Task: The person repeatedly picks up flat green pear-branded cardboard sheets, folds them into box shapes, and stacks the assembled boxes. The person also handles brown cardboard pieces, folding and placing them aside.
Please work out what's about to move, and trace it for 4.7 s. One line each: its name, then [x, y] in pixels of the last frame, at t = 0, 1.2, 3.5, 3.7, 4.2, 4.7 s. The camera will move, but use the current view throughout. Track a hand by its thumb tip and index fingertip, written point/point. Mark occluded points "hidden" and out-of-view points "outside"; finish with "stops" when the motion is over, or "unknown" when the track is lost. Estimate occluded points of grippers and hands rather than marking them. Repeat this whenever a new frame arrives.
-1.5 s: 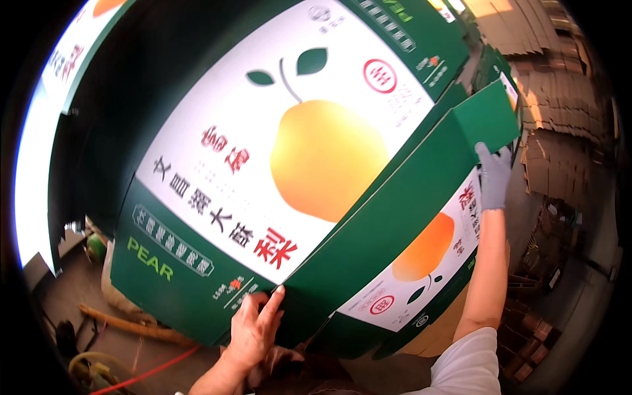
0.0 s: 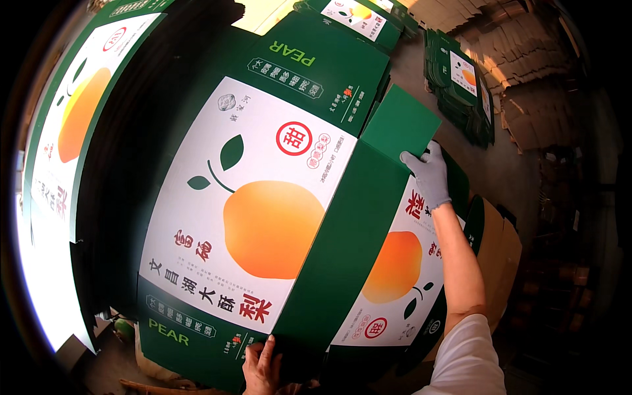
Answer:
green carton sheet with PEAR lettering: [74, 117] [74, 117] [74, 117] [74, 117] [68, 124] [48, 132]
left hand: [279, 357]/[271, 337] [279, 354]/[273, 335] [166, 342]/[143, 332] [104, 322]/[82, 305] [106, 331]/[91, 310] unknown
right hand: [406, 153]/[415, 146] [309, 225]/[323, 186] [243, 298]/[248, 264] [239, 293]/[243, 258] [91, 181]/[107, 193] [69, 158]/[80, 156]

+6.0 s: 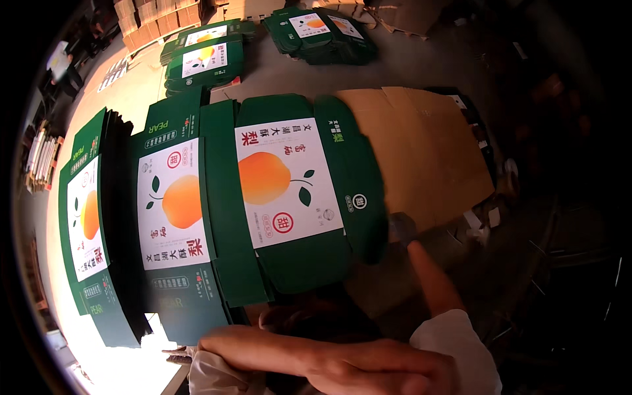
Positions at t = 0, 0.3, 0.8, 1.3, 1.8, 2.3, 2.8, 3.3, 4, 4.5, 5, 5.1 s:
green pear-print carton sheet with rounded flaps and brown back: [400, 158] [400, 158] [427, 152] [484, 147] [304, 132] [271, 181] [265, 178] [247, 195] [253, 193] [254, 193] [251, 195] [243, 196]
right hand: [393, 214]/[390, 218] [443, 208]/[447, 207] [446, 198]/[448, 202] [495, 170]/[493, 172] [323, 221]/[329, 212] [252, 175]/[258, 175] [255, 113]/[264, 111] [245, 104]/[252, 92] [242, 99]/[246, 93] [240, 101]/[244, 96] [239, 103]/[243, 99] [240, 106]/[245, 99]

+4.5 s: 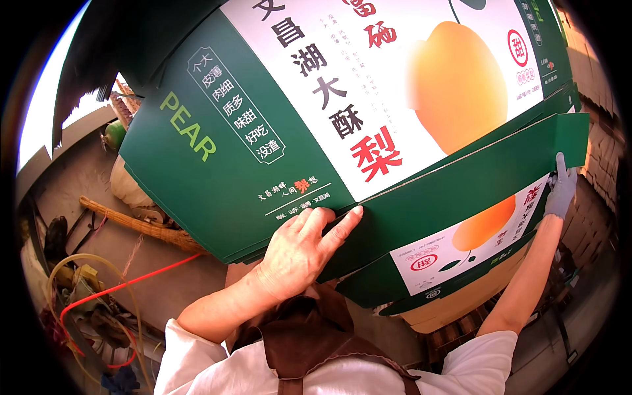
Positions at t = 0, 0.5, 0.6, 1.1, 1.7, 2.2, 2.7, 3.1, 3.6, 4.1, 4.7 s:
green pear-print carton sheet with rounded flaps and brown back: [474, 225] [472, 226] [471, 225] [444, 206] stops
left hand: [331, 242]/[359, 210] [329, 243]/[357, 209] [328, 243]/[355, 209] [323, 240]/[337, 206] [314, 239]/[333, 206] [315, 240]/[334, 207] [316, 240]/[336, 207] [316, 239]/[333, 206] [317, 240]/[335, 207] [315, 236]/[331, 203] [314, 237]/[330, 204]
right hand: [561, 153]/[561, 151] [560, 151]/[559, 150] [556, 152]/[557, 151] [546, 146]/[557, 147] [539, 144]/[554, 143] [541, 140]/[551, 140] [544, 142]/[556, 145] [546, 145]/[560, 147] [545, 142]/[558, 143] [504, 110]/[524, 101] [504, 109]/[527, 102]

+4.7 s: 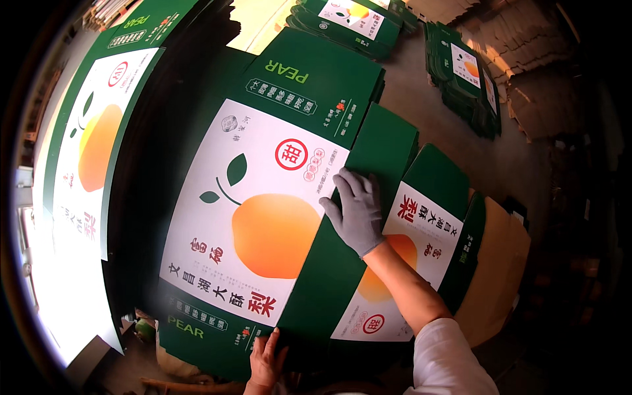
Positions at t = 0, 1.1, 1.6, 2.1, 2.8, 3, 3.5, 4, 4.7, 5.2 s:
green carton sheet with PEAR lettering: [91, 143] [91, 143] [91, 143] [92, 148] [185, 211] [282, 242] [267, 221] [253, 219] stops
green pear-print carton sheet with rounded flaps and brown back: [494, 267] [494, 267] [494, 267] [494, 267] [494, 267] [494, 267] [494, 267] [494, 267] [494, 304] [529, 341]
left hand: [286, 350]/[277, 330] [293, 340]/[285, 320] [130, 320]/[106, 305] [107, 302]/[88, 286] [166, 352]/[162, 344] [202, 350]/[200, 343] [175, 320]/[181, 311] [293, 343]/[291, 333] [345, 340]/[350, 326] [370, 363]/[389, 344]
right hand: [322, 203]/[337, 173] [263, 258]/[274, 226] [254, 284]/[262, 255] [104, 217]/[135, 206] [274, 282]/[279, 269] [337, 293]/[336, 286] [303, 299]/[308, 287] [452, 336]/[451, 334] [476, 327]/[472, 325] [518, 357]/[515, 358]

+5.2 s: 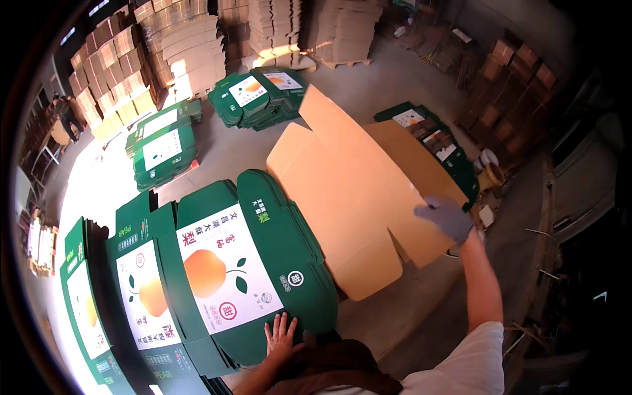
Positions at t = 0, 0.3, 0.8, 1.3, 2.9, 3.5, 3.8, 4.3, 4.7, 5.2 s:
green pear-print carton sheet with rounded flaps and brown back: [351, 197] [239, 245] [139, 288] [189, 276] [180, 286] [187, 291] [192, 290] [198, 285] stops
left hand: [302, 346]/[293, 320] [301, 344]/[296, 321] [213, 330]/[231, 319] [204, 344]/[210, 341] [209, 361]/[207, 361] [203, 359]/[190, 353] [205, 360]/[189, 348] stops
right hand: [416, 212]/[421, 215] [362, 220]/[395, 207] [191, 326]/[199, 319] [191, 269]/[200, 270] [180, 211]/[193, 205] [171, 213]/[175, 199] [171, 213]/[175, 200] [170, 209]/[172, 204] [168, 210]/[172, 207] [173, 207]/[175, 202]

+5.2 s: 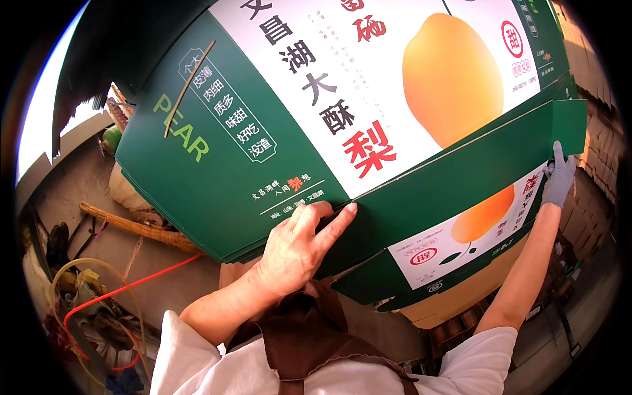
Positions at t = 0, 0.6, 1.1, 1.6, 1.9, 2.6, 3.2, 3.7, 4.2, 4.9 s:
green pear-print carton sheet with rounded flaps and brown back: [473, 216] [473, 215] [474, 214] [473, 214] [473, 213] [473, 214] [476, 210] [491, 206] stops
left hand: [323, 233]/[352, 206] [327, 231]/[352, 205] [325, 233]/[353, 208] [322, 236]/[352, 207] [326, 231]/[352, 207] [327, 230]/[352, 208] [328, 232]/[351, 206] [312, 230]/[332, 207] [308, 230]/[322, 203] [311, 229]/[323, 204]
right hand: [558, 142]/[558, 140] [556, 140]/[556, 139] [558, 142]/[558, 140] [556, 140]/[556, 141] [555, 140]/[556, 139] [557, 141]/[558, 141] [553, 142]/[558, 140] [544, 140]/[556, 140] [538, 136]/[549, 135] [532, 126]/[553, 127]

